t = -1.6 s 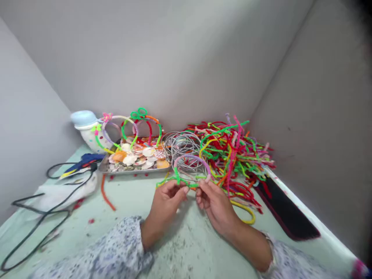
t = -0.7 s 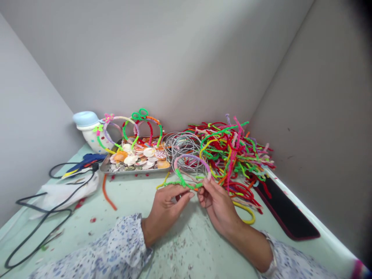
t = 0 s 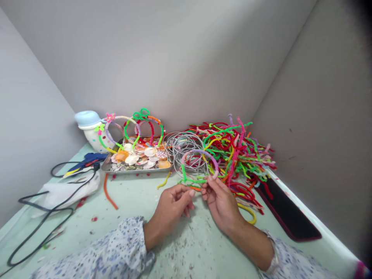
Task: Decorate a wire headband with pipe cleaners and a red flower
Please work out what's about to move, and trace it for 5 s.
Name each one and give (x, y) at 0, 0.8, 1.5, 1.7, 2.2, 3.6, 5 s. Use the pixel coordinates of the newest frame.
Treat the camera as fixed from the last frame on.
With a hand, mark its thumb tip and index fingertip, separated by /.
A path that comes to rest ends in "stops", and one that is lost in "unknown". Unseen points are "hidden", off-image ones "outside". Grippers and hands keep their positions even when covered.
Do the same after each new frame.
pipe-cleaner-wrapped wire headband: (200, 152) (203, 149) (195, 150) (193, 151) (190, 161) (194, 150) (190, 163)
green pipe cleaner: (192, 182) (194, 190) (189, 199) (188, 202) (187, 207) (181, 191) (183, 197)
left hand: (195, 191)/(196, 195) (194, 194)/(190, 210) (194, 191)/(195, 187) (192, 192)/(195, 188) (192, 197)/(198, 193) (191, 189)/(191, 191) (189, 197)/(192, 199)
right hand: (209, 176)/(207, 181) (209, 176)/(208, 180) (205, 179)/(202, 182) (204, 180)/(200, 185) (202, 182)/(202, 187) (202, 181)/(199, 184) (203, 181)/(202, 189)

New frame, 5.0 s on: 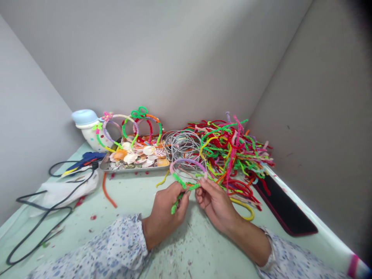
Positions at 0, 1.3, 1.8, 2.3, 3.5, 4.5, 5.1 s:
pipe-cleaner-wrapped wire headband: (188, 161) (194, 149) (193, 146) (191, 153) (192, 157) stops
green pipe cleaner: (181, 195) (186, 185) (183, 184) (178, 187) (178, 190) (185, 194) (193, 197)
left hand: (188, 195)/(191, 196) (196, 189)/(193, 202) (190, 187)/(189, 200) (188, 189)/(186, 198) (187, 189)/(188, 197) (190, 190)/(191, 187) (189, 193)/(195, 192)

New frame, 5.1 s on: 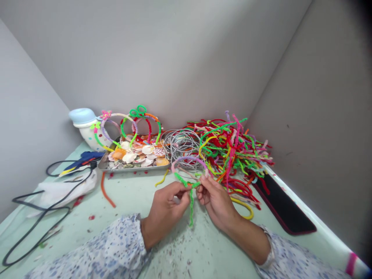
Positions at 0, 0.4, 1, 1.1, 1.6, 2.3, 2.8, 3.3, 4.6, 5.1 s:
pipe-cleaner-wrapped wire headband: (189, 158) (190, 159) (192, 153) (193, 152) (193, 153) (189, 157) (190, 155) (188, 158) (197, 146) (192, 144)
green pipe cleaner: (192, 197) (193, 195) (188, 190) (187, 189) (187, 186) (191, 186) (191, 185) (191, 186) (188, 180) (187, 184)
left hand: (188, 193)/(194, 192) (189, 196)/(196, 195) (186, 185)/(184, 199) (186, 184)/(184, 198) (188, 185)/(188, 195) (188, 190)/(189, 195) (189, 190)/(189, 194) (187, 191)/(191, 192) (182, 182)/(173, 173) (189, 187)/(186, 193)
right hand: (202, 175)/(200, 186) (202, 175)/(201, 185) (202, 175)/(199, 181) (201, 175)/(198, 181) (199, 176)/(197, 183) (201, 176)/(199, 186) (202, 175)/(199, 183) (202, 176)/(199, 185) (207, 173)/(206, 176) (201, 176)/(197, 180)

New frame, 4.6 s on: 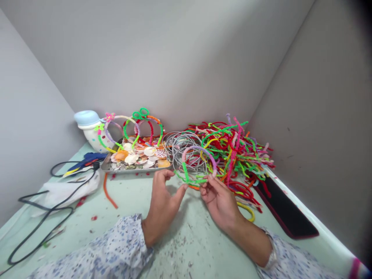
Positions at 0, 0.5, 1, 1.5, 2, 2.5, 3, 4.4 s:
pipe-cleaner-wrapped wire headband: (199, 148) (194, 147) (194, 147) (194, 148) (193, 152) (192, 158) stops
green pipe cleaner: (189, 182) (189, 185) (188, 185) (186, 184) (185, 183) (188, 181) (189, 180) (198, 193)
left hand: (183, 184)/(175, 175) (190, 189)/(187, 195) (187, 186)/(184, 194) (186, 187)/(185, 192) (185, 187)/(183, 193) (184, 188)/(184, 197) (186, 187)/(189, 190) (188, 193)/(195, 191)
right hand: (209, 175)/(207, 178) (202, 178)/(199, 182) (201, 179)/(198, 183) (201, 179)/(197, 184) (201, 179)/(198, 185) (201, 179)/(200, 188) (203, 178)/(200, 186) (204, 176)/(203, 186)

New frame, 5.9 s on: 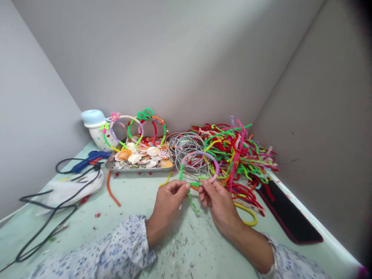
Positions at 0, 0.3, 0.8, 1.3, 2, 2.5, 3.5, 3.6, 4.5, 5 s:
pipe-cleaner-wrapped wire headband: (199, 153) (199, 154) (198, 154) (197, 156) (196, 158) (195, 159) (196, 161) (195, 161) (195, 162) (200, 153)
green pipe cleaner: (191, 195) (192, 190) (194, 185) (195, 186) (195, 186) (195, 187) (197, 187) (197, 187) (197, 188) (193, 184)
left hand: (191, 184)/(191, 189) (191, 186)/(191, 188) (192, 187)/(191, 187) (192, 188)/(192, 187) (192, 187)/(192, 190) (192, 190)/(191, 196) (190, 191)/(195, 189) (190, 191)/(195, 191) (188, 190)/(193, 191) (191, 189)/(188, 193)

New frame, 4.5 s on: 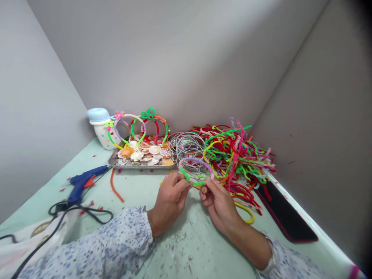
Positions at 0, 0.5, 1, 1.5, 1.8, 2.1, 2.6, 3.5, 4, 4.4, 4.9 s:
pipe-cleaner-wrapped wire headband: (196, 160) (201, 151) (199, 150) (200, 151) (201, 151) (204, 150) (204, 148) (207, 147) (201, 149) (200, 161) (202, 158)
green pipe cleaner: (197, 184) (193, 180) (195, 181) (197, 182) (195, 183) (195, 183) (194, 181) (195, 182) (192, 182) (190, 182) (191, 179)
left hand: (189, 186)/(194, 187) (192, 185)/(188, 188) (192, 183)/(191, 190) (190, 180)/(189, 194) (189, 179)/(189, 193) (188, 179)/(187, 194) (189, 182)/(191, 189) (190, 184)/(190, 188) (191, 183)/(188, 193) (189, 185)/(186, 195) (188, 180)/(189, 192)
right hand: (208, 177)/(207, 186) (208, 177)/(206, 181) (207, 177)/(204, 183) (205, 179)/(203, 183) (202, 181)/(202, 184) (202, 181)/(201, 182) (202, 182)/(201, 183) (203, 185)/(201, 185) (201, 184)/(198, 184) (214, 172)/(201, 167) (201, 182)/(200, 184)

